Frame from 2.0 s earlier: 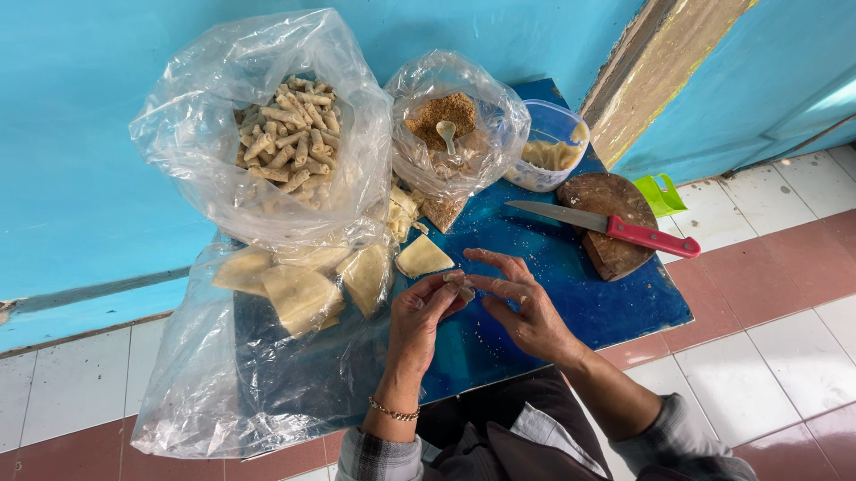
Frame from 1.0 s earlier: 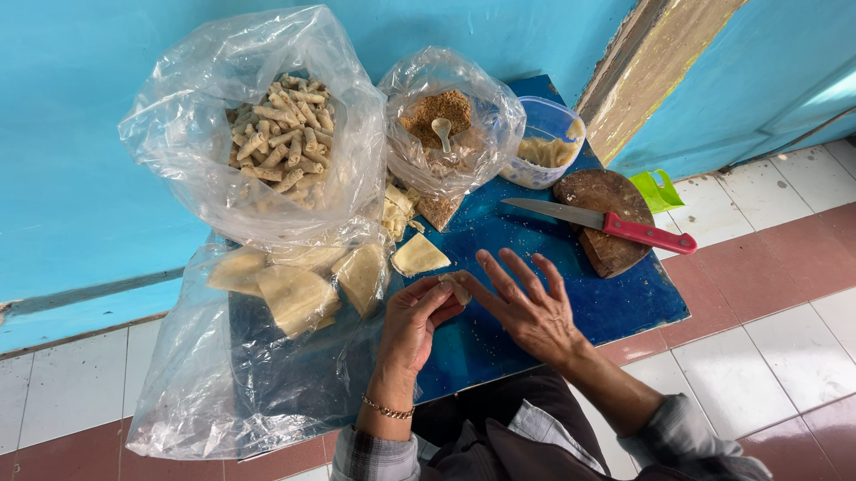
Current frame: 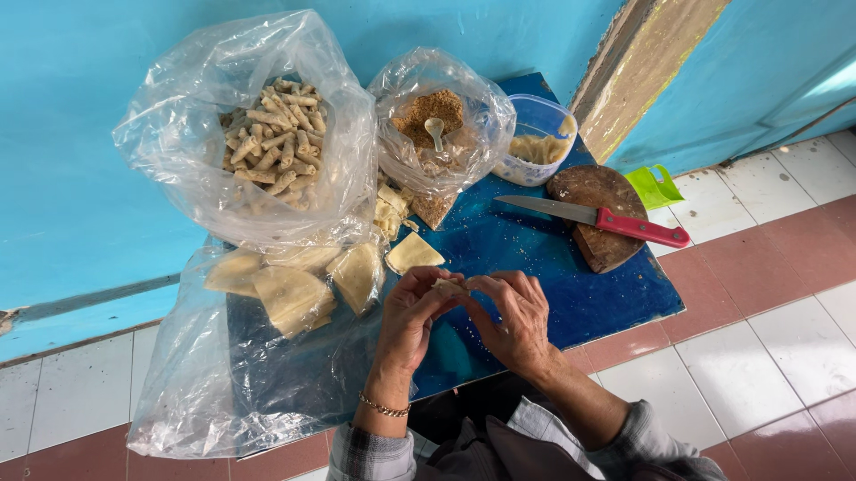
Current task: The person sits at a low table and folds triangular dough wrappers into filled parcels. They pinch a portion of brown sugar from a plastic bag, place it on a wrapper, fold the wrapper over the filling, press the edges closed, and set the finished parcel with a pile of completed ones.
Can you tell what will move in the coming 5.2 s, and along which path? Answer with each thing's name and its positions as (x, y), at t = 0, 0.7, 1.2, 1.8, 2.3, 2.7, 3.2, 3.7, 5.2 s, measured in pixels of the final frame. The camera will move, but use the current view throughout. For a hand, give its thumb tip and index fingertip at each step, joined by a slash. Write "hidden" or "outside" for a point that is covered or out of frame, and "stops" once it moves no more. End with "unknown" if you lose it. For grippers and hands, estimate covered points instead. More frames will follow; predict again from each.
triangular dough wrapper: hidden hidden hidden hidden (408, 257) (408, 253) (473, 237) (467, 299) (466, 311)
left hand: (445, 287)/(442, 273) (444, 289)/(443, 265) (441, 288)/(444, 281) (388, 318)/(391, 307) (401, 300)/(403, 291) (414, 298)/(405, 268) (418, 292)/(407, 268) (448, 327)/(451, 300) (452, 338)/(455, 321)
right hand: (463, 302)/(473, 281) (460, 298)/(475, 272) (447, 300)/(451, 280) (391, 221)/(386, 201) (414, 260)/(411, 253) (413, 243)/(415, 241) (488, 250)/(484, 242) (490, 336)/(464, 312) (483, 315)/(455, 295)

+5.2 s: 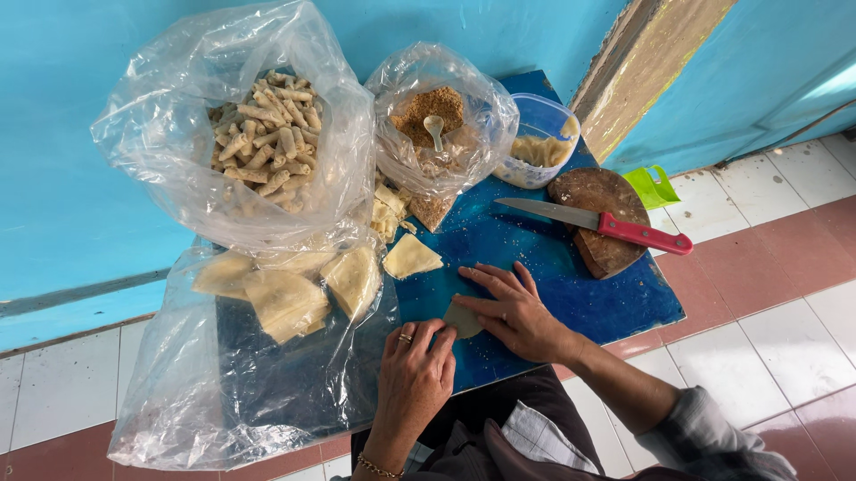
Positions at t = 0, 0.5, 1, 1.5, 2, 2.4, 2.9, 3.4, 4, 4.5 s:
small pale plastic spoon: (435, 130) (435, 130) (435, 130) (435, 130) (437, 127) (439, 125) (440, 151) (480, 306) (479, 315) (481, 315)
left hand: (448, 346)/(451, 329) (449, 348)/(451, 331) (449, 349)/(451, 331) (447, 348)/(452, 332) (448, 349)/(450, 331) (445, 346)/(448, 330) (440, 340)/(449, 324) (452, 332)/(445, 304) (456, 330)/(450, 305) (457, 333)/(452, 310)
right hand: (480, 323)/(452, 302) (475, 356)/(468, 288) (476, 367)/(462, 302) (474, 156)/(465, 139) (432, 125)/(434, 127) (461, 123)/(451, 118) (489, 151)/(476, 147) (526, 299)/(513, 292) (524, 330)/(508, 321) (527, 340)/(510, 327)

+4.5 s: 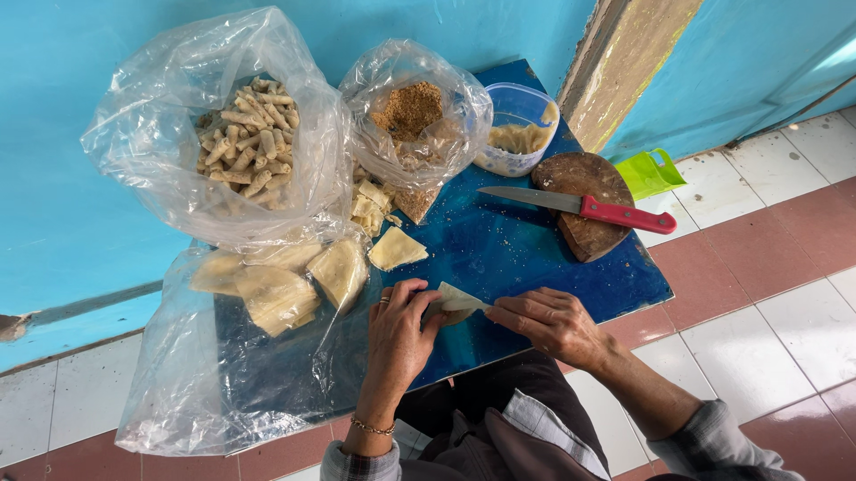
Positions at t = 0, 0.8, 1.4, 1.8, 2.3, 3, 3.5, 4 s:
small pale plastic spoon: (464, 301) (465, 285) (404, 127) stops
left hand: (443, 320)/(437, 298) (423, 324)/(416, 315) (430, 322)/(418, 318) (429, 320)/(423, 321) (439, 323)/(431, 311) (447, 325)/(448, 310) (439, 307)/(437, 300) (436, 303)/(436, 301)
right hand: (510, 323)/(491, 311) (519, 291)/(505, 280) (416, 126)/(404, 115) (477, 306)/(482, 296) (471, 311)/(473, 288) (458, 325)/(454, 299) (445, 307)/(448, 299) (451, 315)/(447, 301)

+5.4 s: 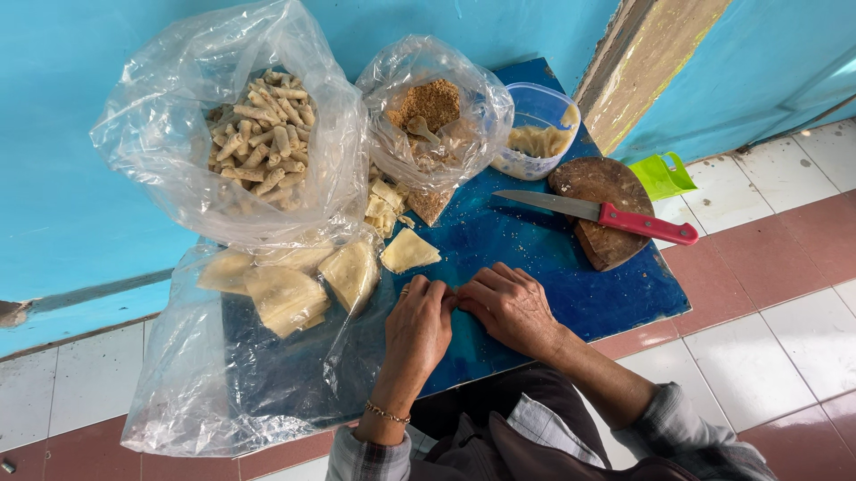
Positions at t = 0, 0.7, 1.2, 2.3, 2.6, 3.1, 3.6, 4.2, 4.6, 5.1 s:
triangular dough wrapper: hidden hidden hidden (399, 251) (407, 230) (456, 302) (466, 313) stops
left hand: (452, 300)/(445, 296) (452, 296)/(452, 288) (444, 287)/(441, 282) (366, 277)/(370, 263) (420, 288)/(414, 260) (425, 305)/(427, 286) (437, 336)/(440, 322) stops
right hand: (463, 305)/(464, 296) (474, 296)/(460, 281) (454, 294)/(450, 264) (410, 255)/(412, 248) (412, 220)/(415, 217) (478, 328)/(462, 312) (528, 181)/(534, 147) (547, 175)/(547, 156) (542, 170)/(542, 160) (526, 172)/(526, 157)

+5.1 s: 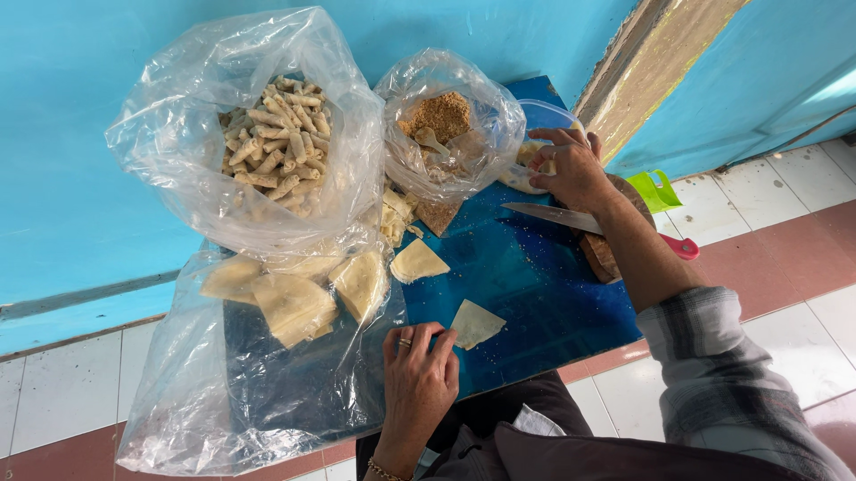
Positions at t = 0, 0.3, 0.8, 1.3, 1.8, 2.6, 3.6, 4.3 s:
small pale plastic spoon: (428, 139) (428, 139) (428, 139) (428, 139) (428, 139) hidden (431, 135) (451, 137)
right hand: (531, 186)/(531, 171) (531, 188)/(528, 166) (533, 184)/(537, 167) (499, 321)/(464, 310) (502, 316)/(464, 312) (452, 139)/(444, 138) (448, 122)/(453, 135) (483, 138)/(472, 136)

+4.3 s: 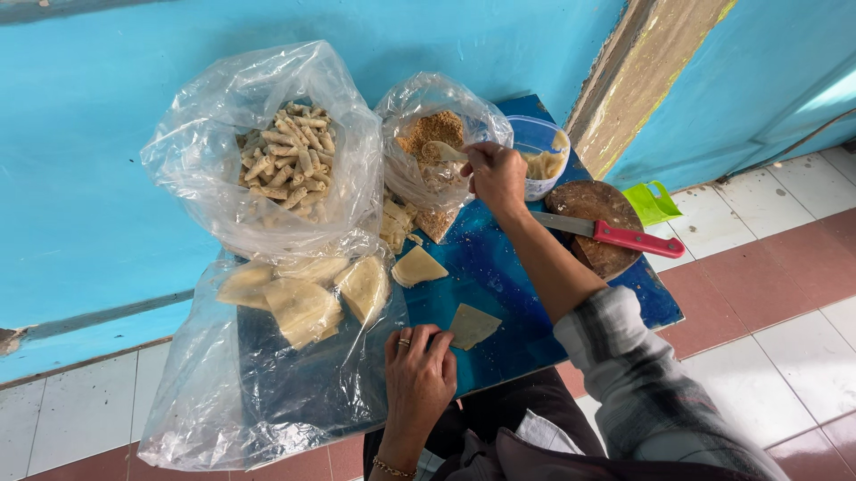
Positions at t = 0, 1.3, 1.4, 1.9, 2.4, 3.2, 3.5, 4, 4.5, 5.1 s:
small pale plastic spoon: (447, 152) (479, 318) (478, 317) (486, 301) (447, 121) (433, 163) stops
left hand: (444, 349)/(447, 337) (469, 329)/(455, 304) (468, 328)/(456, 307) (468, 342)/(460, 328) (463, 338)/(466, 330) (447, 339)/(447, 333) (453, 345)/(446, 341) (449, 345)/(438, 339) stops
right hand: (475, 152)/(466, 151) (515, 318)/(503, 311) (515, 318)/(504, 311) (523, 290)/(511, 285) (481, 116)/(473, 116) (489, 276)/(485, 259) (494, 328)/(499, 319) (491, 328)/(495, 319) (485, 330)/(492, 311) (485, 333)/(489, 316)

